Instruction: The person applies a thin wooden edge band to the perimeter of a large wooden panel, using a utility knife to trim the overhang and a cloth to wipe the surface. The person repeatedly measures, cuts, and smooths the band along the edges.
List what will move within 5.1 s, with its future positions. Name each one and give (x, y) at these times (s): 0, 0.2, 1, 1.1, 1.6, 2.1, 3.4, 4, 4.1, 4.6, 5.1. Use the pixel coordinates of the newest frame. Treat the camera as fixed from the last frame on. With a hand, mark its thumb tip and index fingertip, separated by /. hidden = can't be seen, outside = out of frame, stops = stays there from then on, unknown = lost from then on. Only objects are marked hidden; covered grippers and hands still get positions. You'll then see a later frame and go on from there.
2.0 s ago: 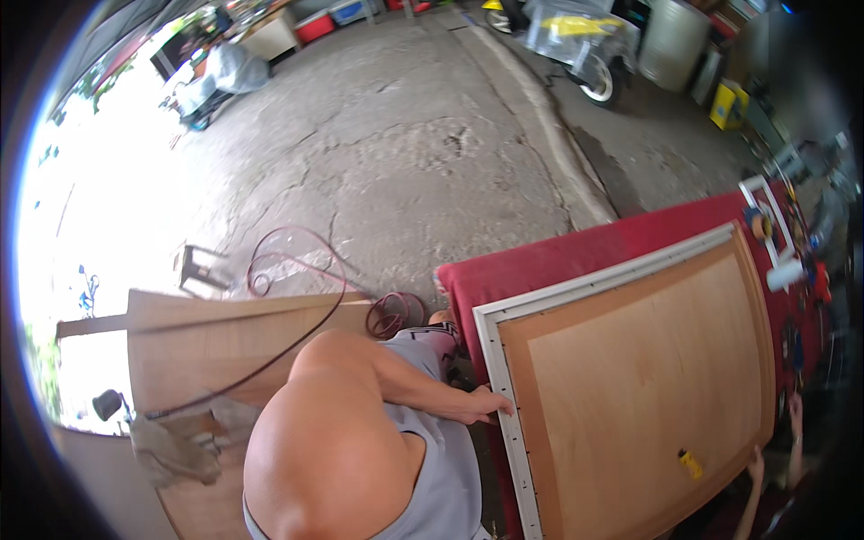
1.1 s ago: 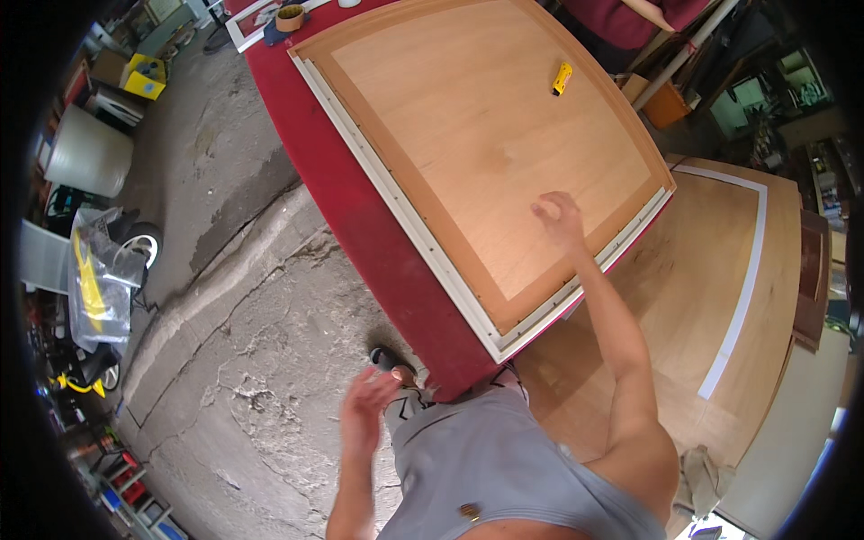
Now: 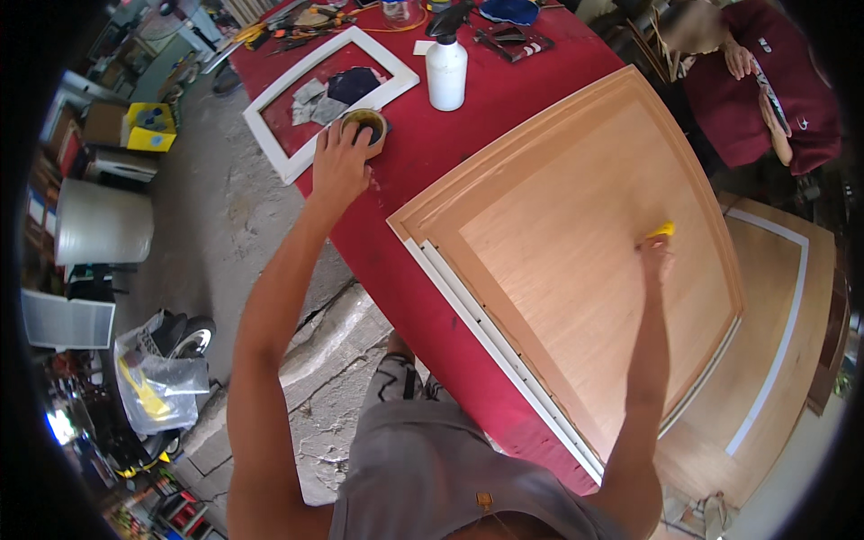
roll of brown tape: (363, 131) (384, 126) (502, 450) (509, 461) (481, 406) (440, 319) (420, 243) (420, 244) (422, 243) (427, 245) (473, 306)
yellow utility knife: (660, 234) (602, 238) (577, 250) stops
long strip of brown tape: hidden hidden hidden hidden hidden hidden (411, 223) (409, 223) (411, 222) (407, 222) (436, 254)
left hand: (357, 171)/(359, 144) (379, 157)/(377, 147) (483, 420)/(483, 412) (487, 436)/(482, 430) (453, 404)/(438, 337) (422, 290)/(425, 286) (408, 220)/(401, 211) (410, 218)/(402, 205) (412, 216)/(403, 199) (403, 190)/(402, 187) (432, 175)/(410, 199)
right hand: (640, 235)/(650, 238) (571, 251)/(589, 247) (491, 462)/(510, 452) (494, 465)/(510, 453) (475, 420)/(491, 412) (452, 356)/(455, 335) (429, 258)/(427, 248) (430, 259)/(427, 245) (430, 258)/(427, 245) (434, 266)/(437, 269) (479, 337)/(480, 323)

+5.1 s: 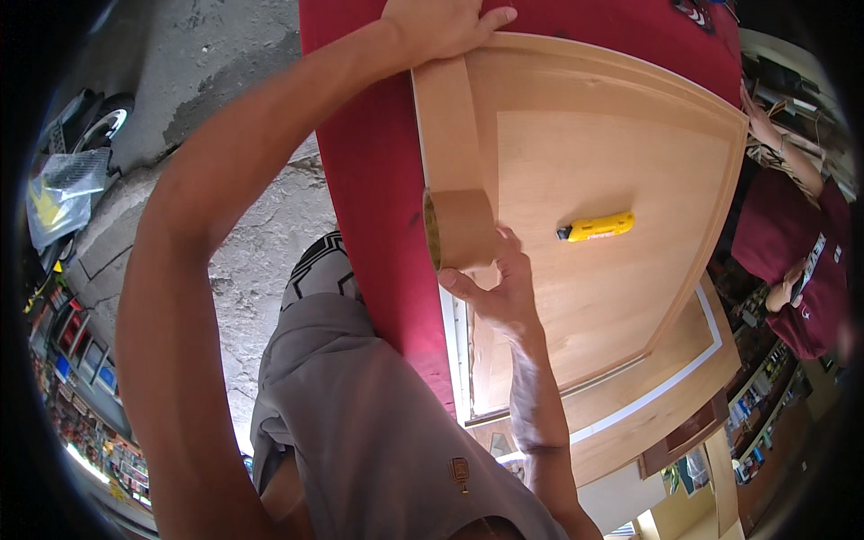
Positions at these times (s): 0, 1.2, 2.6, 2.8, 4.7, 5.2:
roll of brown tape: (460, 228) (463, 373) (473, 389) (476, 409) (465, 437) (464, 434)
long strip of brown tape: (445, 121) (456, 209) (460, 301) (458, 315) (467, 353) (465, 350)
left hand: (505, 19)/(448, 27) (518, 8)/(456, 2) (491, 251)/(512, 213) (495, 249)/(512, 207) unknown
right hand: (444, 270)/(451, 248) (467, 349)/(450, 343) (444, 369)/(452, 351) (466, 387)/(467, 367) (465, 428)/(463, 423) (462, 425)/(461, 421)

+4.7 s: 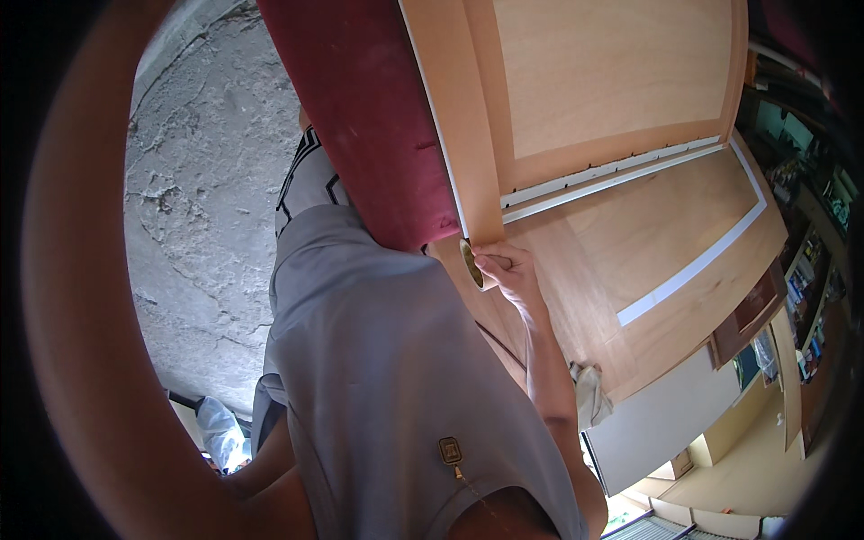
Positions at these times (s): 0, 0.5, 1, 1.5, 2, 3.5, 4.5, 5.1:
long strip of brown tape: (448, 94) (445, 97) (416, 49) outside outside outside hidden hidden
right hand: (476, 258)/(472, 251) (471, 256)/(467, 249) (463, 235)/(462, 239) (463, 238)/(477, 240) (473, 230)/(476, 233) (453, 201)/(459, 206) unknown

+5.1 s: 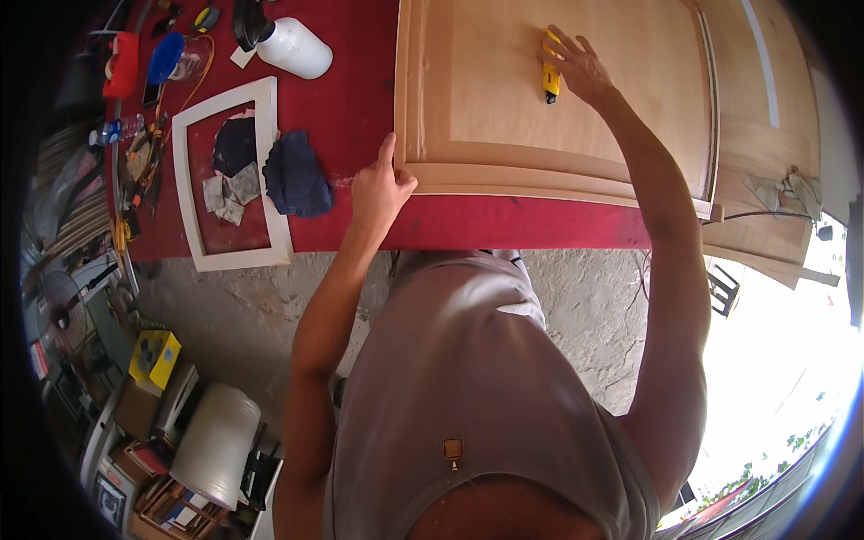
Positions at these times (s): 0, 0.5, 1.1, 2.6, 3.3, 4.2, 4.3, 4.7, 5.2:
yellow utility knife: (551, 63) (515, 119) (435, 212) (404, 250) (671, 234) (704, 215) (703, 213) (708, 223) (706, 220)
long strip of brown tape: (567, 185) (573, 187) (562, 185) (554, 188) (615, 194) (633, 197) (633, 198) (644, 202) (643, 205)
left hand: (399, 174)/(388, 135) (396, 165)/(387, 149) (395, 166)/(393, 153) (388, 165)/(386, 152) (548, 156)/(545, 138) (687, 200)/(684, 197) stops
right hand: (566, 63)/(540, 49) (521, 120)/(504, 120) (430, 190)/(433, 204) (390, 228)/(401, 239) (670, 222)/(670, 218) (697, 216)/(699, 214) stops

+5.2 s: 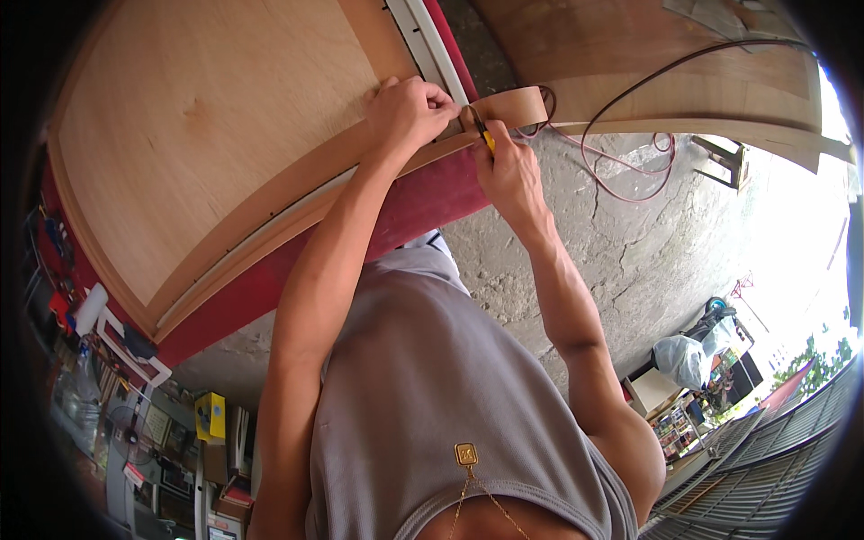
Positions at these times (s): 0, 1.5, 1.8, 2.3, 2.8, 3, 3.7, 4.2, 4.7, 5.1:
roll of brown tape: (520, 107) (303, 42) (297, 54) stops
yellow utility knife: (487, 139) (336, 78) (269, 139) (256, 150) stops
long strip of brown tape: (297, 224) (304, 206) (282, 224) (264, 239) (279, 224) (281, 224) (283, 223) (283, 222) (287, 216) (284, 213)
left hand: (454, 108)/(440, 105) (290, 217)/(285, 211) (277, 224)/(274, 215) (335, 183)/(336, 173) (397, 144)/(399, 141) (395, 149)/(397, 146) (421, 147)/(422, 136) (426, 152)/(422, 134) (397, 160)/(386, 145) (319, 193)/(312, 180)
right hand: (479, 142)/(488, 132) (300, 82)/(274, 73) (254, 156)/(241, 140) (389, 160)/(373, 148) (463, 123)/(451, 123) (463, 126)/(451, 126) (467, 123)/(457, 123) (457, 128)/(448, 129) (467, 138)/(450, 122) (384, 179)/(357, 151)

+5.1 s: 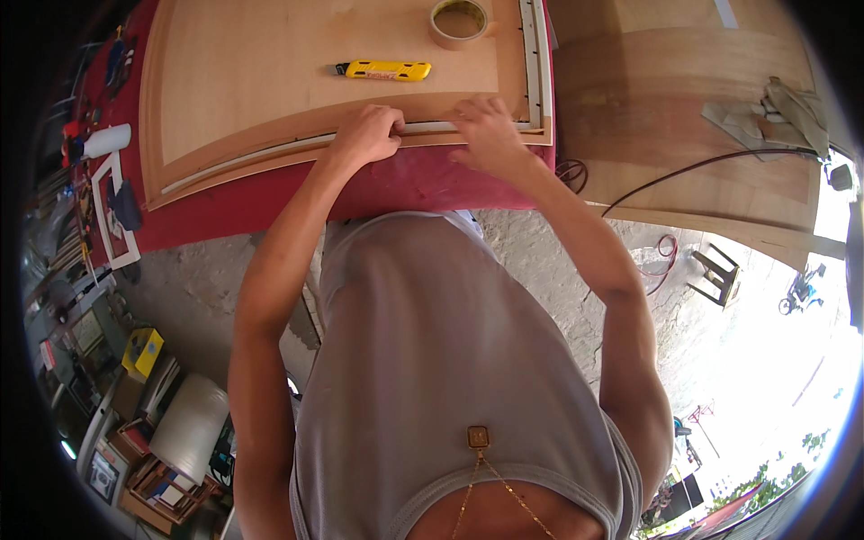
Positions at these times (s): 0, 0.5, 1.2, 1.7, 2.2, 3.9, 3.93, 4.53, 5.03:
long strip of brown tape: (358, 146) (352, 148) (339, 150) (306, 157) (300, 160) (253, 175) (253, 174) (251, 170) (257, 167)
left hand: (400, 141)/(399, 129) (395, 140)/(400, 133) (319, 149)/(323, 142) (292, 156)/(296, 150) (251, 166)/(257, 159) (175, 190)/(184, 186) (174, 191)/(184, 187) (178, 205)/(179, 188) (183, 203)/(176, 187)
right hand: (461, 153)/(453, 119) (438, 143)/(436, 134) (371, 152)/(363, 132) (321, 158)/(316, 139) (287, 166)/(277, 152) (212, 193)/(205, 180) (212, 193)/(205, 180) (208, 186)/(200, 179) (202, 191)/(193, 182)

